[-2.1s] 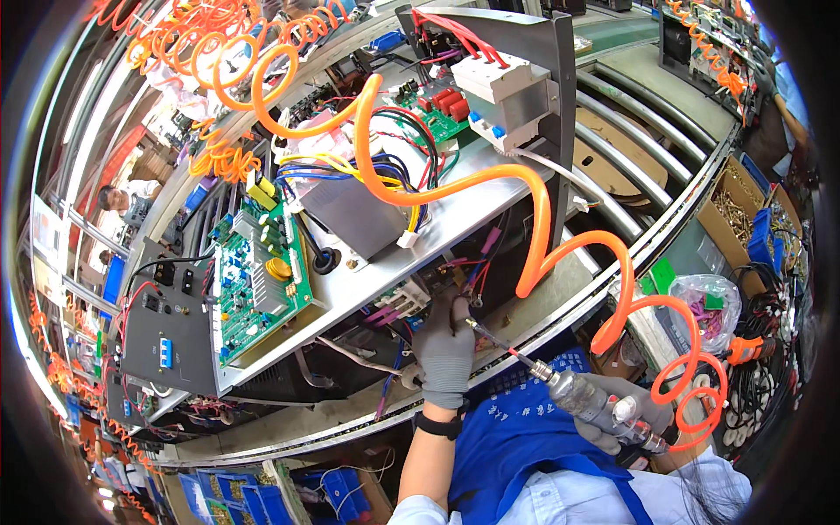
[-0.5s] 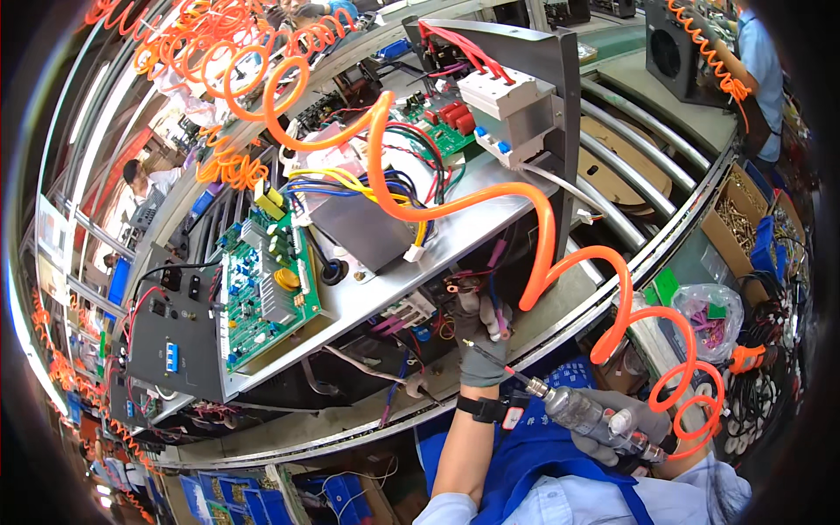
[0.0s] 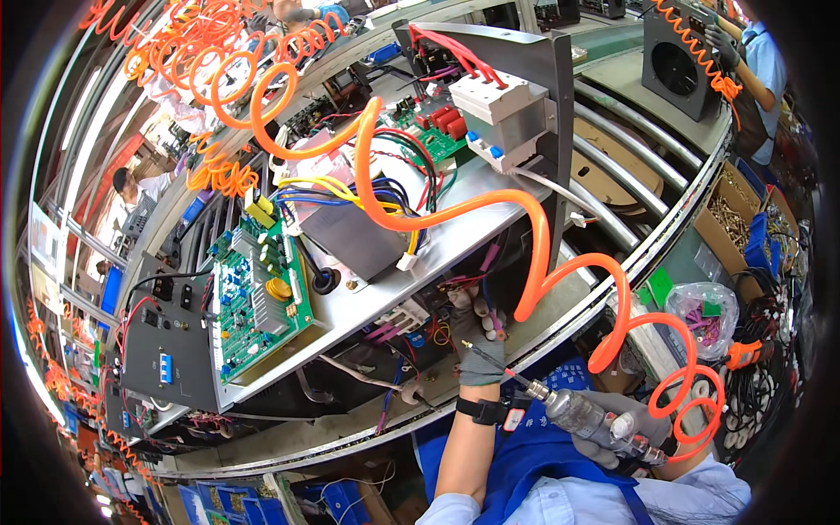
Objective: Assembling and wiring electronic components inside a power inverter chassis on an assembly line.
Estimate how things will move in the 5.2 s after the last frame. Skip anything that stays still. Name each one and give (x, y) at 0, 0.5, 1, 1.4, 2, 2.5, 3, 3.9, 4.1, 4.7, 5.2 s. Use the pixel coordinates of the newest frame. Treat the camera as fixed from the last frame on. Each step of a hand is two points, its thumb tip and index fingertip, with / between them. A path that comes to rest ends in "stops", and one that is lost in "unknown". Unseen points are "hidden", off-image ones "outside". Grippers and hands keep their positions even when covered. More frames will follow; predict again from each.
silver pneumatic screwdriver: (587, 419) (590, 420) (583, 419) (588, 419) (582, 422) (585, 413) (570, 411) (552, 393) (549, 392) (542, 403) (548, 387)
orange coiled air hose: (539, 249) (522, 253) (526, 252) (528, 253) (533, 240) (544, 236) (525, 238) (482, 234) (477, 233) (450, 237) (484, 236)
red wire with ring terminal: (496, 322) (500, 317) (497, 312) (502, 322) (493, 309) (451, 311) (449, 310) (456, 295) (454, 294) (453, 289) (452, 285)
left hand: (454, 294)/(471, 299) (462, 300)/(477, 298) (470, 297)/(475, 299) (481, 305)/(495, 299) (490, 320)/(495, 315) (436, 323)/(443, 315) (453, 324)/(451, 316) (459, 311)/(462, 300) (469, 318)/(463, 304) (469, 306)/(470, 303) (459, 290)/(471, 298)
right hand: (618, 429)/(561, 415) (624, 430)/(563, 423) (616, 429)/(558, 420) (623, 432)/(563, 421) (625, 437)/(556, 427) (623, 425)/(561, 411) (597, 424)/(539, 406) (566, 390)/(528, 386) (557, 384)/(522, 392) (554, 377)/(512, 384) (567, 365)/(517, 381)

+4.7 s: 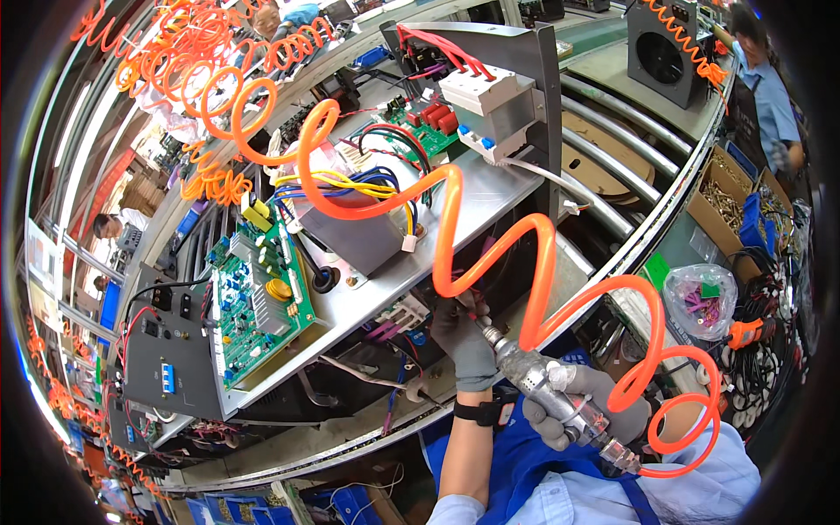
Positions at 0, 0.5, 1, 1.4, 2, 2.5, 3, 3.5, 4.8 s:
silver pneumatic screwdriver: (549, 391) (554, 375) (527, 402) (528, 402) (566, 420) (564, 423) (579, 419) (588, 408) (581, 410)
orange coiled air hose: (446, 230) (480, 228) (392, 267) (397, 264) (600, 216) (568, 234) (526, 261) (513, 272) (514, 267)
small brass strip with pink ends: (476, 354) (476, 354) (476, 354) (476, 354) (476, 354) (476, 354) (476, 354) hidden (475, 334)
left hand: (469, 300)/(469, 297) (457, 284)/(470, 292) (452, 315)/(467, 304) (452, 288)/(461, 292) (424, 394)/(411, 390) (405, 423)/(399, 411) (452, 361)/(465, 357) (468, 345)/(474, 341) (458, 335)/(463, 323)
right hand: (559, 364)/(517, 374) (571, 352)/(522, 371) (530, 383)/(498, 367) (526, 391)/(491, 369) (583, 422)/(545, 414) (581, 425)/(536, 411) (599, 435)/(546, 412) (615, 407)/(565, 415) (597, 421)/(553, 400)

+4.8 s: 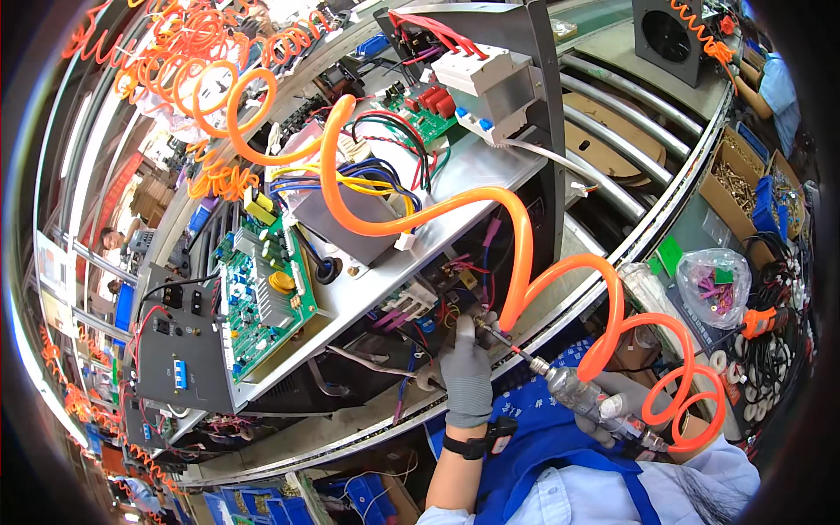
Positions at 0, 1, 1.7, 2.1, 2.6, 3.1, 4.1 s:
silver pneumatic screwdriver: (591, 400) (592, 383) (589, 379) (587, 379) (583, 375) (579, 383) (587, 435)
orange coiled air hose: (521, 252) (501, 270) (520, 247) (511, 235) (520, 225) (514, 223) (480, 246)
small brass strip with pink ends: (484, 322) hidden (472, 271) (473, 277) (474, 274) (472, 280) hidden
left hand: (467, 323)/(471, 310) (494, 321)/(494, 306) (471, 282)/(468, 275) (478, 293)/(475, 288) (476, 295)/(475, 286) (471, 305)/(469, 278) (463, 388)/(466, 365)
right hand: (606, 413)/(563, 389) (613, 402)/(573, 380) (611, 404)/(563, 364) (601, 406)/(559, 360) (601, 397)/(558, 359) (595, 400)/(552, 365) (596, 456)/(558, 416)

